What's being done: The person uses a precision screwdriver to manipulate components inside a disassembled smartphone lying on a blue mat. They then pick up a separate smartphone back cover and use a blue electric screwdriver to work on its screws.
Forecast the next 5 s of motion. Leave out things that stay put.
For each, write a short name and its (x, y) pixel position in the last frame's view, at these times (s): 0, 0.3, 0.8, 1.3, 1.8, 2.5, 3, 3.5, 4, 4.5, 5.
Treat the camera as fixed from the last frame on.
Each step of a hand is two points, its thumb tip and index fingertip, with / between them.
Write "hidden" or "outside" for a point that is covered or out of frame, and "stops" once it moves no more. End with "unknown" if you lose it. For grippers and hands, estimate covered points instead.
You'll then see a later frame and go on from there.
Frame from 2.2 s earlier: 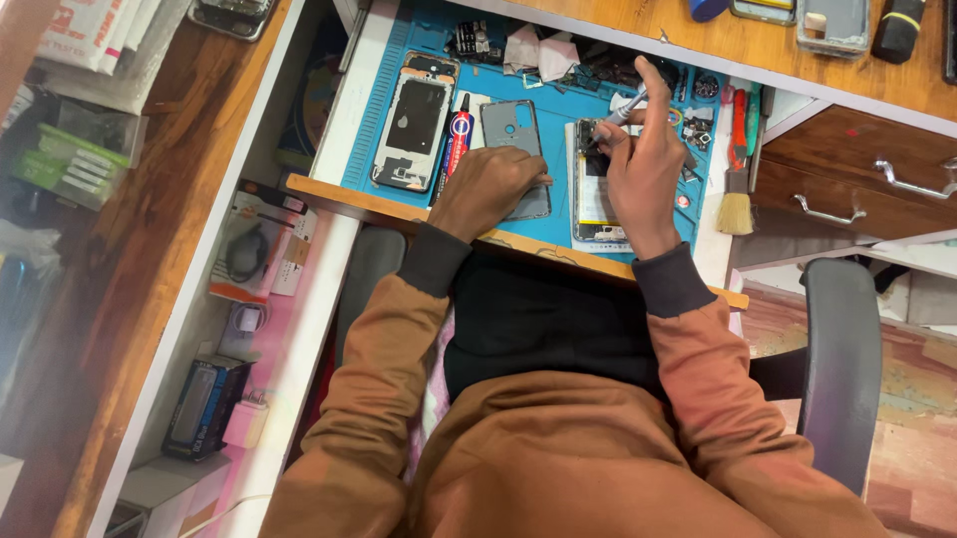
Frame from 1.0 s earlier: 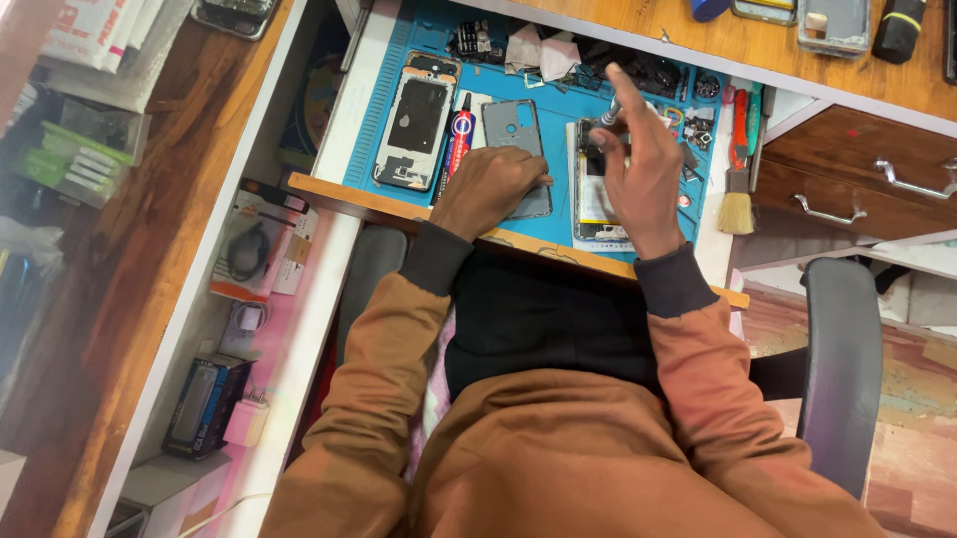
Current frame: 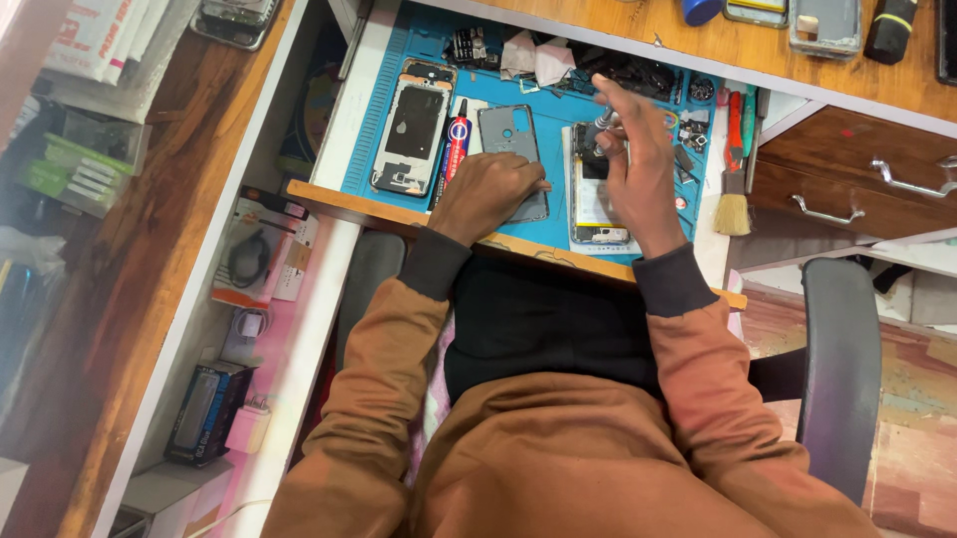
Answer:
silver precision screwdriver: (607, 123) (619, 117) (604, 145) (599, 147) (601, 147) (602, 150) (657, 124) (652, 124) (654, 120) (652, 115) (647, 111)
left hand: (550, 188)/(530, 183) (550, 185)/(536, 177) (555, 185)/(542, 173) (556, 184)/(546, 171) (556, 183)/(548, 173) (552, 181)/(547, 172) (556, 183)/(546, 177) (576, 150)/(569, 146) (592, 153)/(593, 138) (585, 149)/(585, 134) (578, 146)/(583, 131)
right hand: (607, 133)/(597, 79) (606, 127)/(633, 69) (594, 154)/(644, 93) (587, 157)/(634, 96) (592, 155)/(635, 97) (593, 154)/(636, 103) (651, 125)/(698, 95) (634, 124)/(687, 93) (634, 122)/(690, 88) (636, 115)/(687, 83) (632, 107)/(685, 80)

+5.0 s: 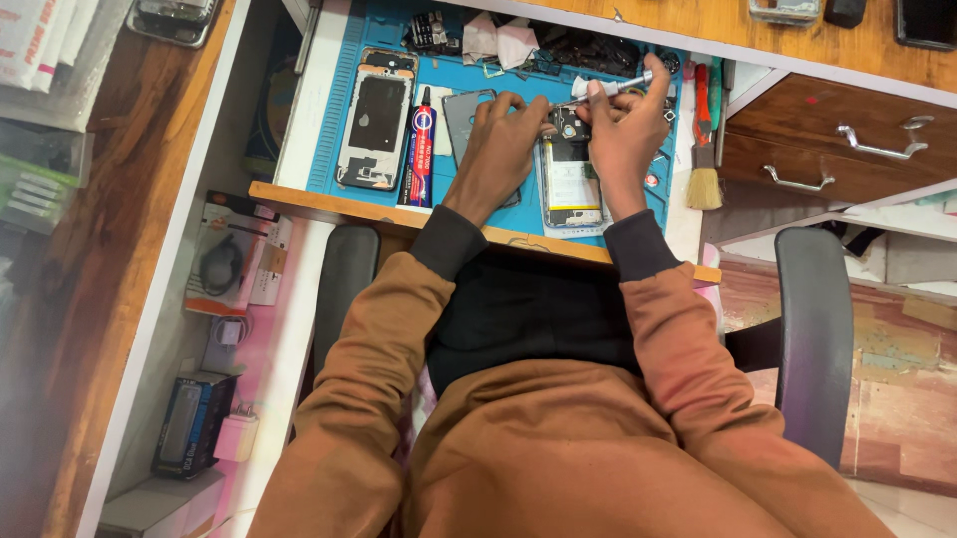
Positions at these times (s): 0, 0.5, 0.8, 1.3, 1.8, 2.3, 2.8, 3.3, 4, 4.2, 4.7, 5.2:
silver precision screwdriver: (610, 90) (611, 89) (609, 88) (611, 88) (615, 87) (614, 86) (594, 78) (583, 72) (566, 75) (576, 69) (586, 77) (582, 80)
left hand: (542, 130)/(545, 114) (543, 128)/(548, 110) (542, 129)/(548, 111) (540, 128)/(552, 109) (556, 122)/(548, 117) (548, 127)/(551, 111) (537, 115)/(533, 107) (522, 113)/(518, 119) (527, 118)/(519, 120) (528, 118)/(520, 119) stops
right hand: (594, 86)/(645, 56) (591, 87)/(642, 55) (591, 85)/(643, 56) (591, 87)/(643, 54) (595, 86)/(647, 51) (593, 84)/(649, 48) (580, 87)/(620, 25) (564, 84)/(585, 28) (578, 86)/(565, 29) (569, 82)/(578, 31) (579, 85)/(634, 33) (572, 90)/(624, 37)

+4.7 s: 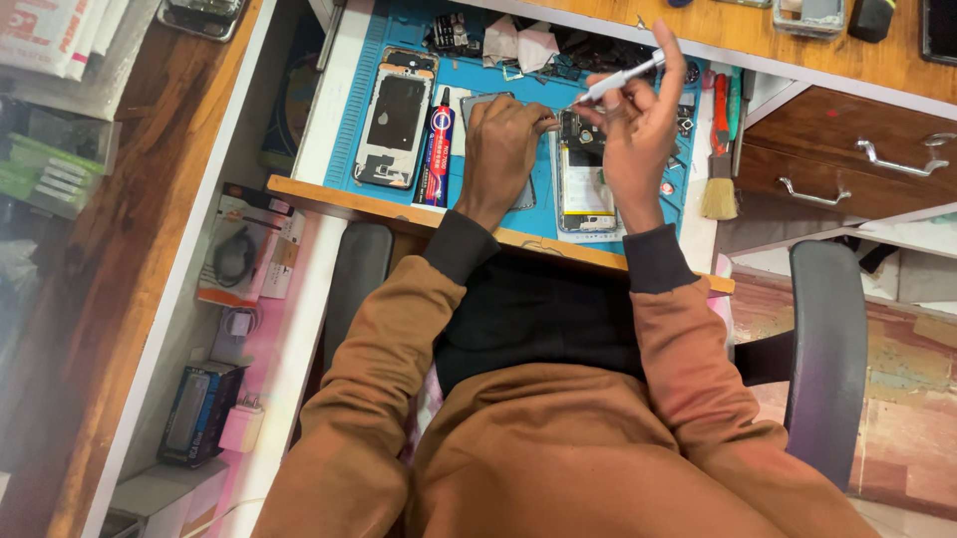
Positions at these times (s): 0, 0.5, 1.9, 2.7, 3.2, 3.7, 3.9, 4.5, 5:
silver precision screwdriver: (615, 81) (610, 83) (608, 89) (606, 90) (615, 89) (602, 93) (598, 94) (576, 96) (577, 95)
left hand: (557, 120)/(548, 119) (558, 119)/(551, 115) (553, 123)/(549, 115) (555, 123)/(549, 115) (536, 116)/(537, 107) stops
right hand: (608, 89)/(665, 38) (599, 94)/(654, 42) (600, 94)/(654, 36) (598, 98)/(651, 41) (604, 93)/(660, 43) (593, 104)/(622, 42) (591, 105)/(617, 44) (580, 113)/(569, 56) (567, 116)/(579, 61)

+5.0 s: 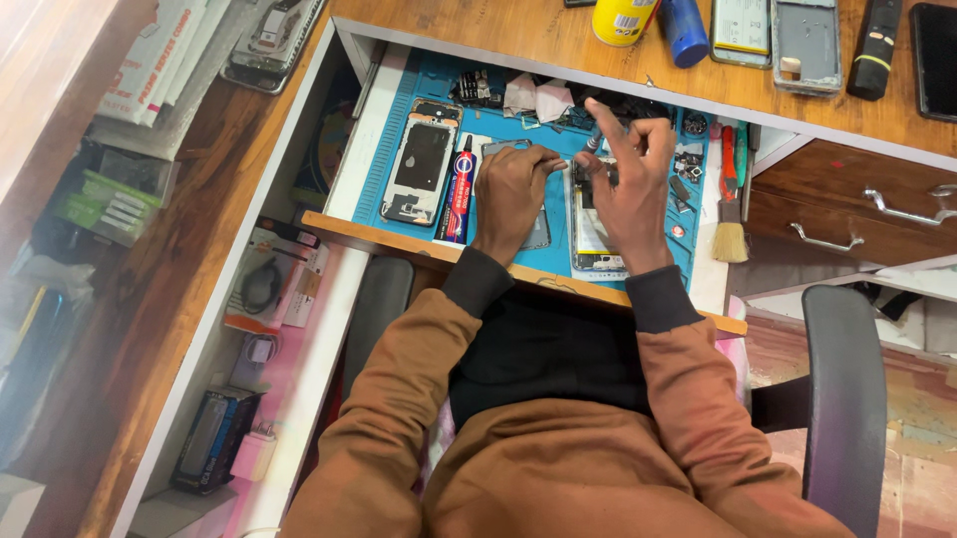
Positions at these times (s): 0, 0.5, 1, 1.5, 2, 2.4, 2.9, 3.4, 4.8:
silver precision screwdriver: (594, 140) (589, 144) (598, 137) (595, 137) (611, 143) (604, 144) (598, 148) (656, 134) (681, 158)
left hand: (561, 161)/(555, 162) (565, 161)/(558, 163) (566, 163)/(559, 165) (566, 164)/(559, 167) (570, 169)/(561, 168) (571, 171)/(561, 166) (566, 169)/(560, 169) (572, 168)/(561, 169) (597, 205)/(586, 195)
right hand: (584, 158)/(595, 111) (605, 158)/(582, 105) (578, 153)/(598, 98) (603, 150)/(596, 95) (599, 148)/(646, 99) (593, 150)/(635, 100) (594, 155)/(626, 105) (646, 140)/(701, 105) (663, 161)/(715, 136)

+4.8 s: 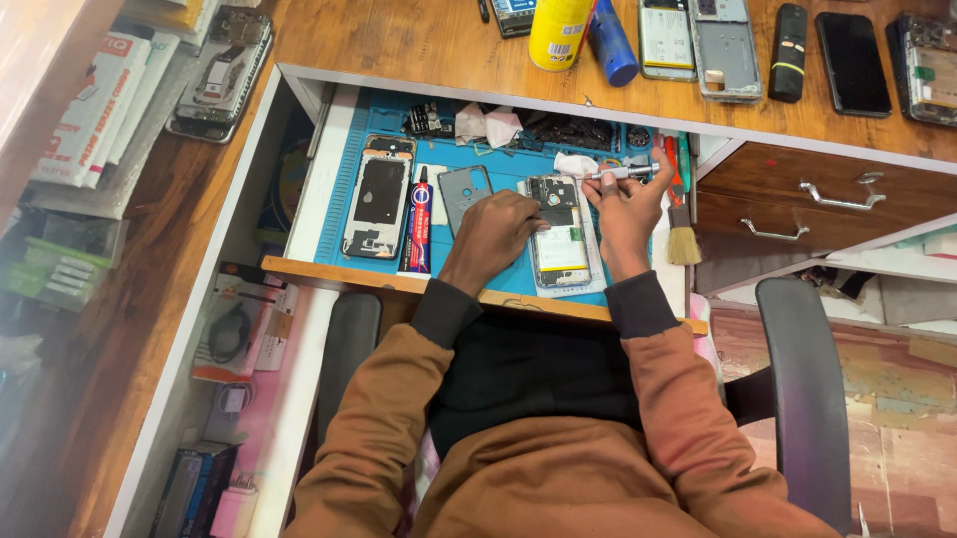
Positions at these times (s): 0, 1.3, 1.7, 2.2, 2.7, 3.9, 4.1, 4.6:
silver precision screwdriver: (622, 172) (597, 158) (610, 158) (607, 159) (604, 160) (596, 161) (599, 160) (615, 181)
right hand: (606, 175)/(650, 148) (594, 164)/(606, 114) (604, 163)/(635, 116) (602, 163)/(630, 117) (598, 165)/(624, 118) (600, 169)/(606, 117) (600, 167)/(617, 121) (608, 180)/(643, 159)

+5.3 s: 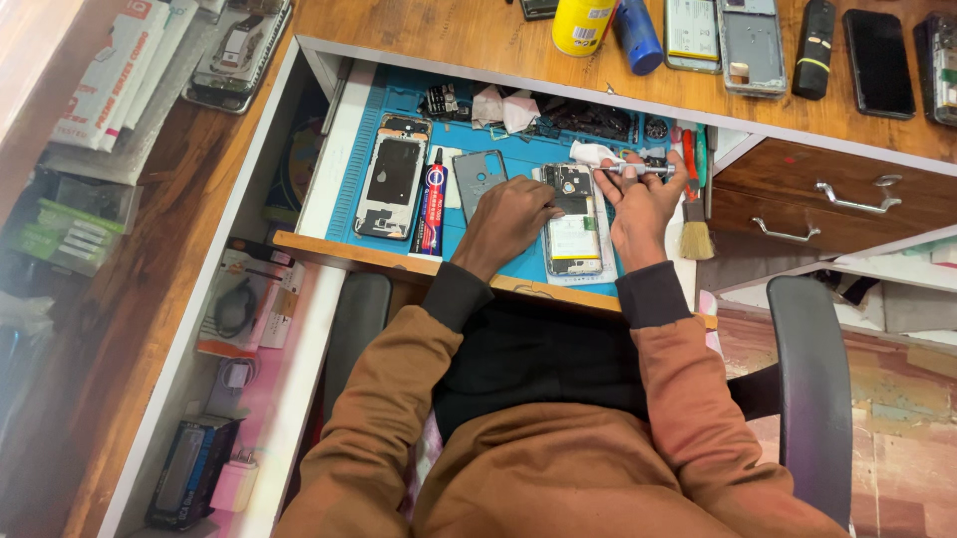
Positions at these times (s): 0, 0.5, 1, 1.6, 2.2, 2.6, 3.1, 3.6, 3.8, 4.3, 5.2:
silver precision screwdriver: (636, 167) (638, 167) (638, 157) (632, 154) (630, 154) (626, 153) (611, 146) (615, 146) (607, 147) (605, 139) (606, 138)
right hand: (629, 168)/(666, 149) (628, 169)/(671, 143) (626, 162)/(679, 123) (616, 158)/(669, 115) (619, 159)/(664, 112) (617, 160)/(655, 110) (610, 155)/(614, 113) (592, 157)/(613, 109) (611, 150)/(607, 105) (595, 145)/(604, 100) (598, 148)/(602, 99)

